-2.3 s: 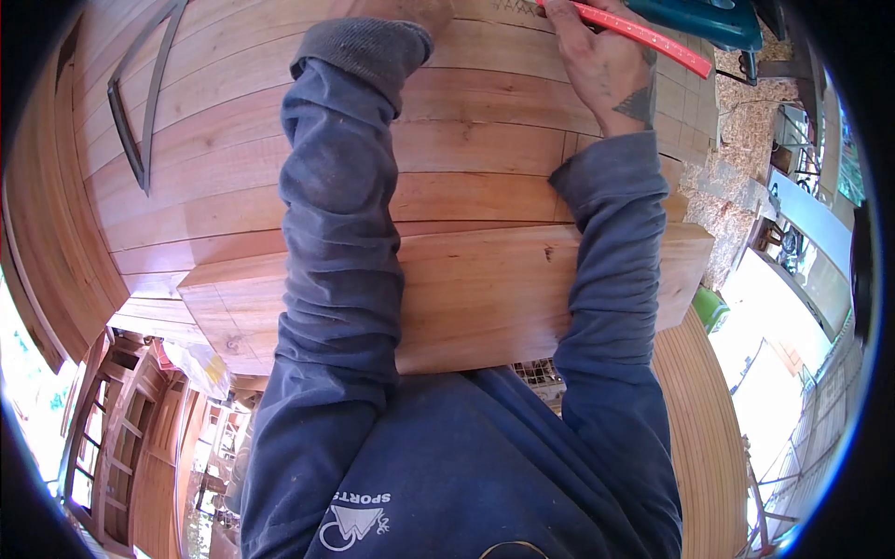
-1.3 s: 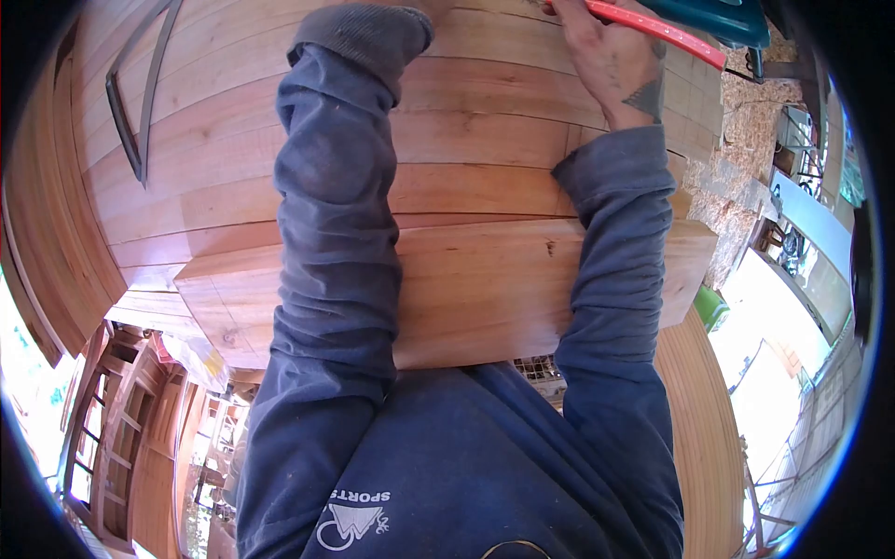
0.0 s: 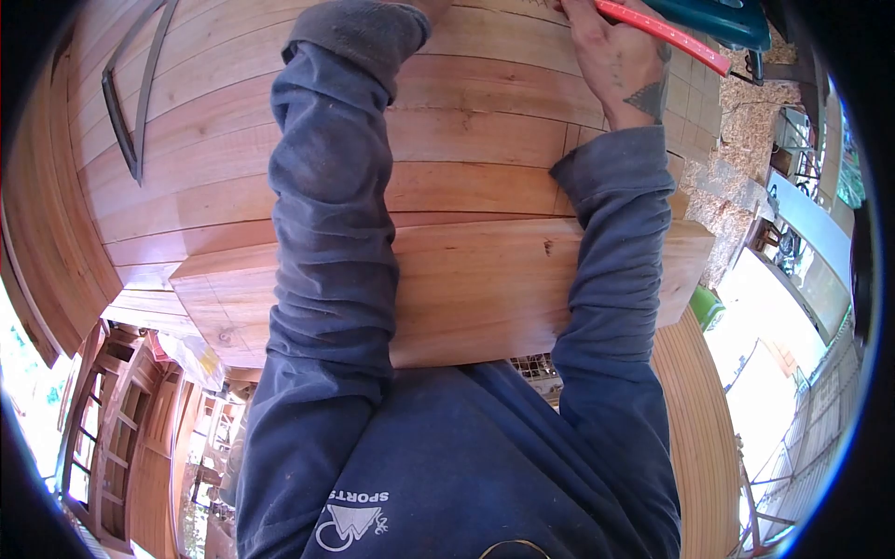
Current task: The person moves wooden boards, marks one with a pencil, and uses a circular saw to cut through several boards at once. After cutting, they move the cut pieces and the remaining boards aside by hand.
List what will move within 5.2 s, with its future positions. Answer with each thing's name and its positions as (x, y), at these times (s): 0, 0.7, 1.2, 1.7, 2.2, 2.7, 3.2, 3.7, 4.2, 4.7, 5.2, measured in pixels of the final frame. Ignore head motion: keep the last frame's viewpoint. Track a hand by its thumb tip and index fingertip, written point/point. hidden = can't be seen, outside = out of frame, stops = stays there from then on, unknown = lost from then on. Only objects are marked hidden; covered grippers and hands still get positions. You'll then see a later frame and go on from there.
red carpenter pencil: (650, 27) (650, 32) (617, 22) (614, 18) (620, 21) (623, 25) (618, 25) (614, 22) (666, 37) outside outside
right hand: outside outside outside outside outside outside outside outside outside (486, 8)/(477, 29) (551, 2)/(545, 26)

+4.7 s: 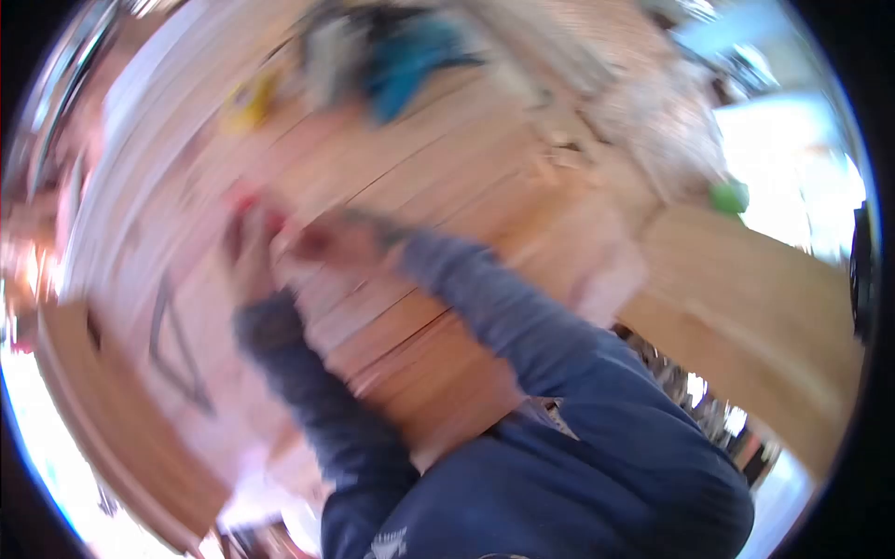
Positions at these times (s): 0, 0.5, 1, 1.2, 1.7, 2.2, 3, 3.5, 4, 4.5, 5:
red carpenter pencil: (260, 208) (204, 212) (203, 221) stops
left hand: (259, 215)/(255, 200) (189, 246)/(204, 236) (192, 247)/(203, 231) (193, 244)/(200, 226) (200, 234)/(209, 215) (204, 226)/(211, 210) (220, 215)/(226, 202) (225, 210)/(232, 197) (222, 216)/(228, 205) (274, 211)/(267, 203) (281, 214)/(274, 200)
right hand: (289, 260)/(307, 255) (300, 237)/(324, 231) (298, 236)/(326, 233) (296, 236)/(322, 233) (298, 249)/(325, 239) (304, 254)/(328, 247) (310, 243)/(320, 236) (300, 255)/(313, 243) (308, 250)/(327, 242) (309, 246)/(321, 235) (313, 242)/(325, 232)

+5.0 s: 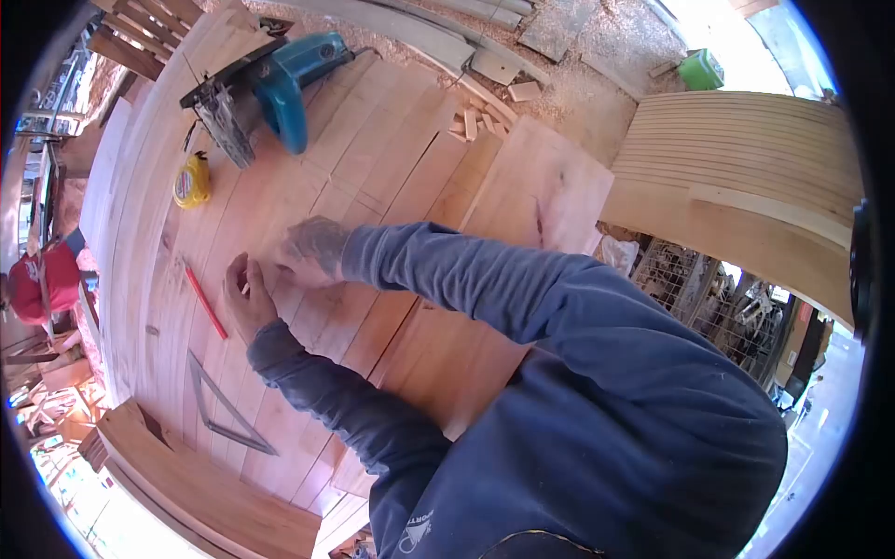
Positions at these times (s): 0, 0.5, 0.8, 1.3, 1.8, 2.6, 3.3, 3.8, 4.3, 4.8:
teal circular saw: (263, 92) (263, 92) (263, 92) (263, 92) (246, 74) (702, 140) (725, 224) (687, 247) stops
wide wooden board with dark knot: (450, 356) (450, 356) (450, 356) (451, 322) (460, 299) (462, 265) (459, 287) (475, 248) (475, 239) (478, 237)
left hand: (252, 264)/(244, 255) (258, 252)/(251, 247) (274, 287)/(260, 285) (336, 496)/(354, 488) (337, 491)/(353, 483) (332, 456)/(344, 454) (546, 143)/(511, 137) (509, 166)/(492, 151) (518, 163)/(496, 147) (525, 165)/(501, 148)
right hand: (284, 276)/(293, 263) (288, 267)/(292, 255) (281, 265)/(288, 254) (303, 171)/(279, 158) (289, 95)/(280, 89) (708, 139)/(703, 128) (730, 252)/(722, 229) (705, 259)/(701, 238) (706, 261)/(711, 250) (705, 262)/(709, 249)

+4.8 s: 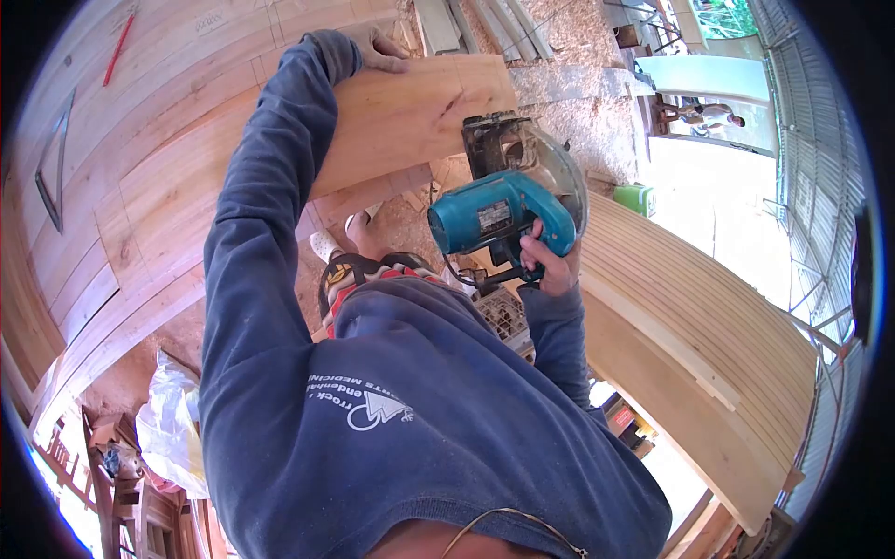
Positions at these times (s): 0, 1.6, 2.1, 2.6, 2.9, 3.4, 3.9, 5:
teal circular saw: (512, 200) (498, 176) (495, 165) (495, 161) (497, 159) (498, 155) (502, 166) (497, 143)
right hand: (527, 239)/(538, 231) (521, 214)/(532, 209) (520, 206)/(531, 201) (522, 200)/(532, 196) (521, 200)/(531, 196) (522, 200)/(533, 188) (525, 210)/(534, 207) (522, 190)/(532, 183)

